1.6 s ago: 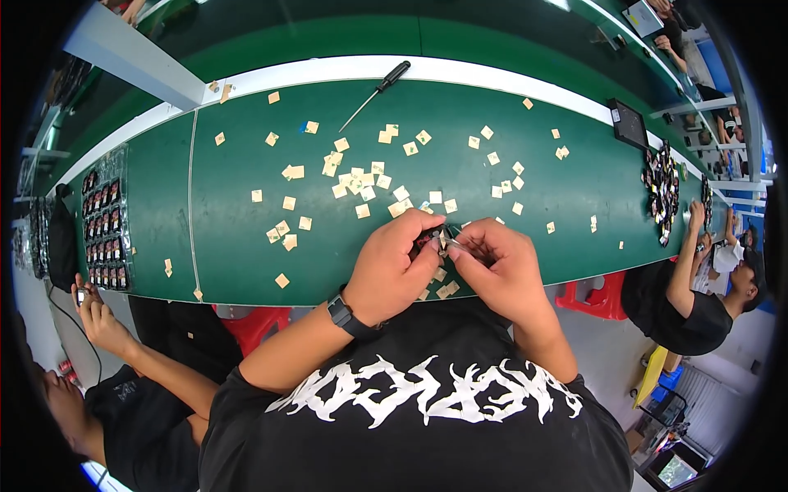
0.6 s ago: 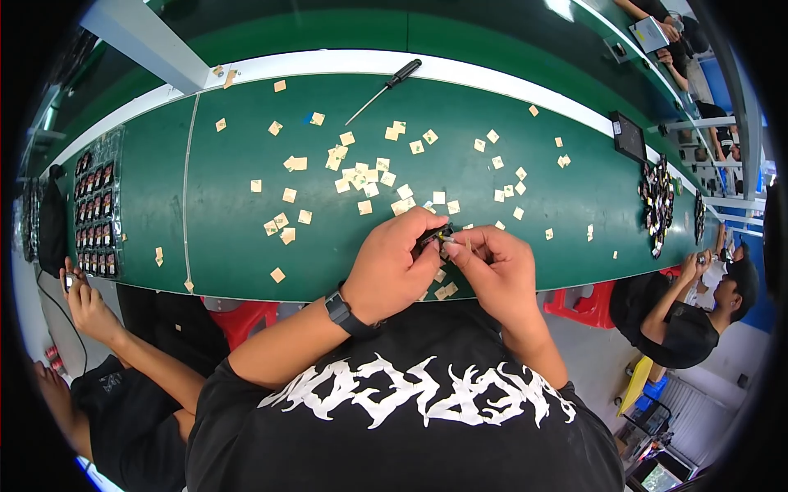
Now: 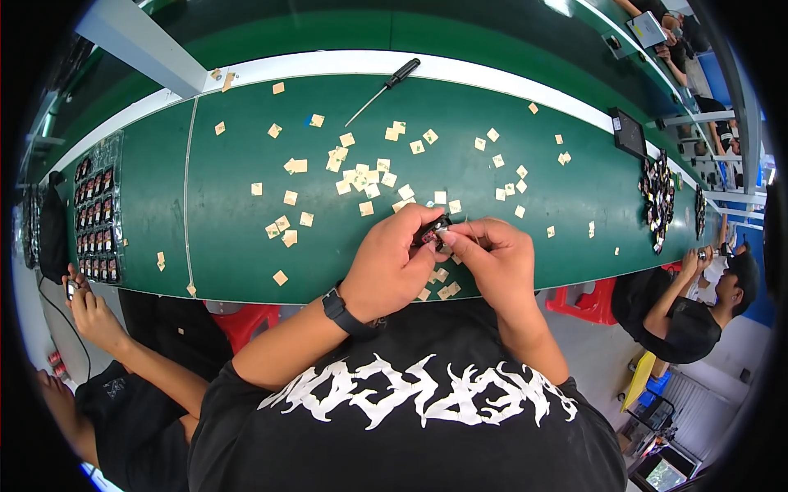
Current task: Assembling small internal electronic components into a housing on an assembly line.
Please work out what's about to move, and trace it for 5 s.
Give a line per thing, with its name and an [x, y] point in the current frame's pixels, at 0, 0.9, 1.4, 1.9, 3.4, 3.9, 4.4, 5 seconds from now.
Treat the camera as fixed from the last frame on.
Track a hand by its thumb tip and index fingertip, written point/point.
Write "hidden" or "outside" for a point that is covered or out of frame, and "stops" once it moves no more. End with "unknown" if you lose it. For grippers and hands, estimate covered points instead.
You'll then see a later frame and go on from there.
black plastic housing with circuit board: [432, 232] [432, 231] [430, 231] [427, 237] [142, 228] [147, 218] stops
black plastic housing with circuit board: hidden hidden hidden hidden hidden [467, 225] [433, 232] [444, 235]
metal tweezers: hidden [451, 271] [453, 262] [517, 241] [630, 188] [470, 279] [502, 255] [475, 245]
left hand: [428, 245]/[441, 215] [429, 236]/[437, 214] [429, 242]/[431, 217] [426, 242]/[425, 221] [145, 215]/[130, 219] [433, 237]/[442, 208] [439, 241]/[445, 207] [437, 245]/[448, 210]
right hand: [448, 238]/[446, 230] [449, 262]/[445, 236] [454, 261]/[451, 232] [513, 242]/[517, 227] [636, 198]/[638, 198] [480, 265]/[481, 250] [489, 263]/[501, 259] [489, 259]/[494, 255]

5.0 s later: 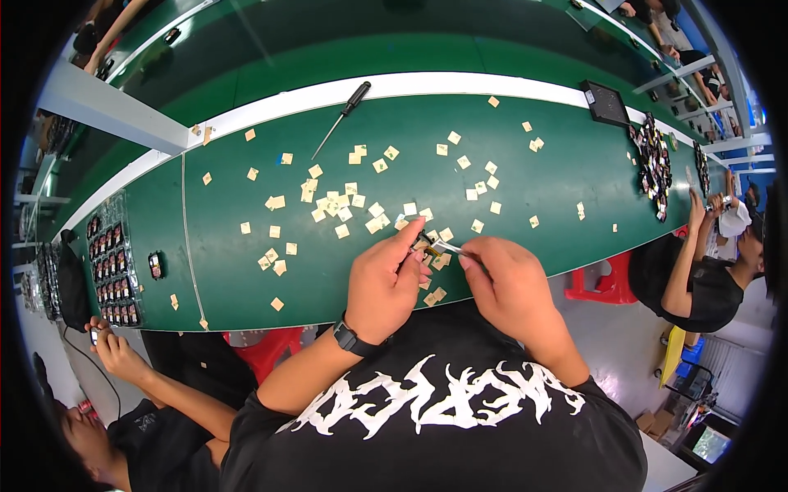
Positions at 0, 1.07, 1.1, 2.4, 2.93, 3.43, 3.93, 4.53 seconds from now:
black plastic housing with circuit board: [422, 244] [419, 251] [419, 251] [420, 252] [409, 245] [402, 242] [409, 247] [369, 257]
metal tweezers: [452, 248] hidden hidden hidden [438, 266] [426, 278] [489, 267] hidden
left hand: [417, 255]/[422, 219] [416, 261]/[426, 230] [416, 262]/[426, 230] [416, 267]/[430, 225] [415, 263]/[422, 219] [404, 256]/[415, 216] [404, 262]/[415, 218] [382, 266]/[384, 227]
right hand: [468, 260]/[472, 256] [445, 265]/[450, 263] [443, 267]/[448, 265] [440, 252]/[433, 253] [428, 266]/[432, 242] [412, 292]/[419, 244] [475, 262]/[480, 229] [637, 202]/[652, 200]

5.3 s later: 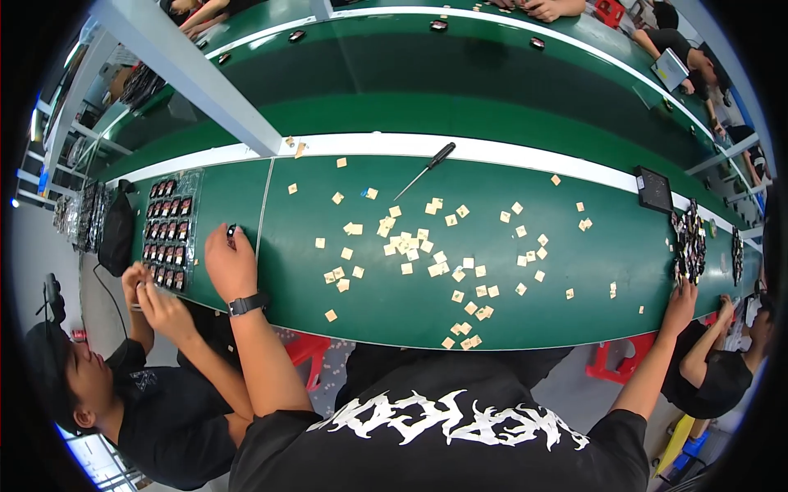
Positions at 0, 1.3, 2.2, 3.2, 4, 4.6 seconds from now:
metal tweezers: hidden [513, 312] [471, 292] hidden hidden [505, 299]
left hand: [236, 231]/[224, 226] [464, 301]/[466, 264] [449, 301]/[464, 260] [456, 303]/[463, 267] [455, 295]/[471, 269] [451, 297]/[470, 273]
right hand: [679, 288]/[685, 278] [509, 316]/[517, 304] [484, 302]/[488, 294] [482, 308]/[486, 297] [480, 304]/[486, 300] [472, 307]/[475, 300]

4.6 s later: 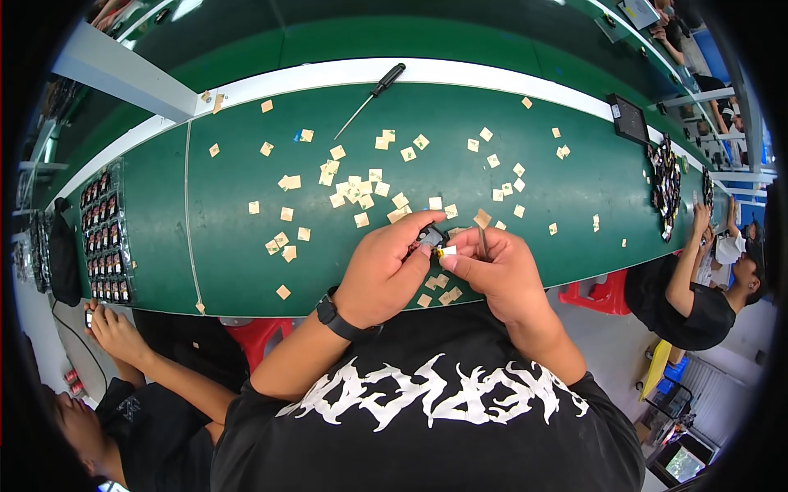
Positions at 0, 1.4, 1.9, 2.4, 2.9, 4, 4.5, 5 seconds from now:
black plastic housing with circuit board: [428, 240] [436, 241] [433, 240] [422, 241] [419, 237] [437, 238] [387, 229] [161, 240]
metal tweezers: [484, 244] [471, 258] [473, 256] [455, 275] [437, 268] hidden hidden hidden
left hand: [420, 248]/[439, 217] [423, 250]/[448, 216] [425, 257]/[442, 211] [424, 263]/[442, 211] [417, 255]/[431, 208] [429, 249]/[441, 199] [384, 244]/[374, 190] [162, 238]/[155, 233]
right hand: [447, 257]/[448, 248] [454, 252]/[457, 242] [449, 253]/[446, 239] [435, 256]/[438, 234] [436, 277]/[422, 233] [657, 203]/[671, 202] [656, 197]/[662, 187] [655, 204]/[662, 192]

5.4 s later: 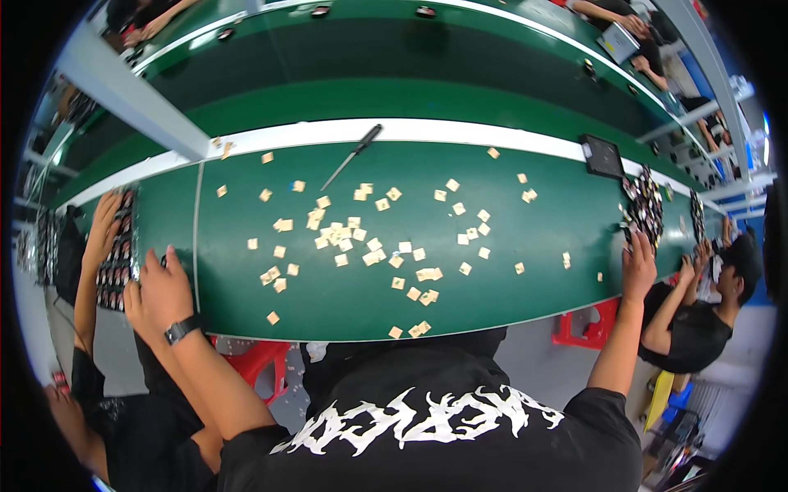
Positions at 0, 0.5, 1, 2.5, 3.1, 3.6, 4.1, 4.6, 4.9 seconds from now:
black plastic housing with circuit board: hidden [542, 246] [389, 278] [350, 284] [353, 284] [357, 287] [348, 297] [354, 290] [354, 289]
black plastic housing with circuit board: hidden [551, 235] [402, 269] [422, 273] stops
metal tweezers: hidden [544, 284] hidden [425, 290] [374, 287] [376, 292] [365, 297] [377, 293] [378, 292]
left hand: [166, 252]/[149, 254] [353, 280]/[355, 250] [394, 286]/[409, 245] [353, 292]/[335, 239] [357, 291]/[338, 242] [356, 299]/[338, 245] [346, 301]/[330, 257] [350, 293]/[332, 246] [352, 297]/[334, 250]
right hand: [629, 251]/[634, 231] [551, 257]/[553, 244] [424, 289]/[412, 275] [423, 298]/[427, 275] [390, 296]/[388, 288] [387, 300]/[392, 297] [381, 310]/[385, 307] [382, 302]/[388, 296] [384, 302]/[403, 301]

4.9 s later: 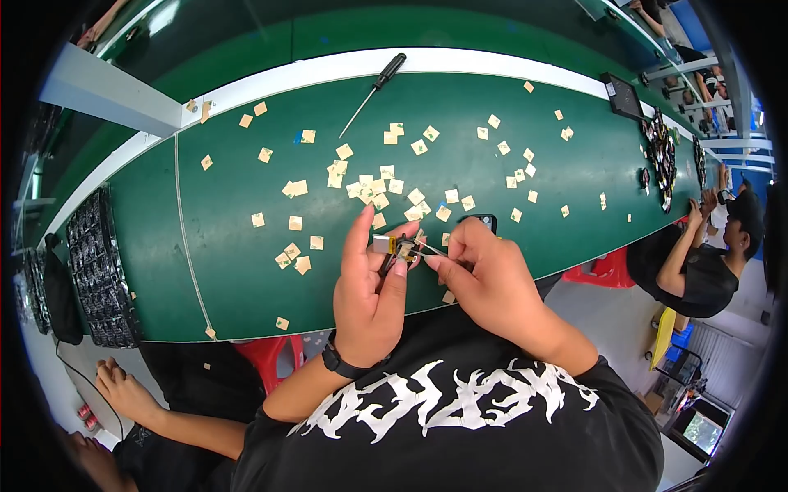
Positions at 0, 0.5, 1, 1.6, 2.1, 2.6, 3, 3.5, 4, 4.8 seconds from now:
black plastic housing with circuit board: [401, 252] [401, 252] [406, 258] [404, 259] [407, 257] [404, 257] [404, 257] [400, 256] [399, 258] [387, 268]
metal tweezers: [427, 251] [427, 250] [440, 254] [449, 260] [458, 257] [466, 248] [458, 252] [457, 251] hidden hidden
tan square adhesive backing paper: [405, 250] [404, 248] [417, 236] [450, 246] [460, 234] [474, 223] [465, 226] [472, 226] [460, 198] hidden
left hand: [399, 262]/[369, 207] [397, 263]/[363, 207] [403, 267]/[357, 209] [404, 263]/[393, 219] [405, 270]/[412, 234] [400, 263]/[411, 230] [403, 264]/[409, 230] [400, 269]/[406, 229] [397, 268]/[403, 231] [394, 266]/[395, 242]
right hand: [436, 262]/[459, 259] [428, 260]/[456, 261] [410, 267]/[411, 232] [427, 266]/[432, 261] [422, 263]/[422, 256] [425, 258]/[425, 249] [422, 259]/[423, 254] [415, 257]/[417, 256] [413, 251]/[426, 241] [493, 238]/[502, 238]

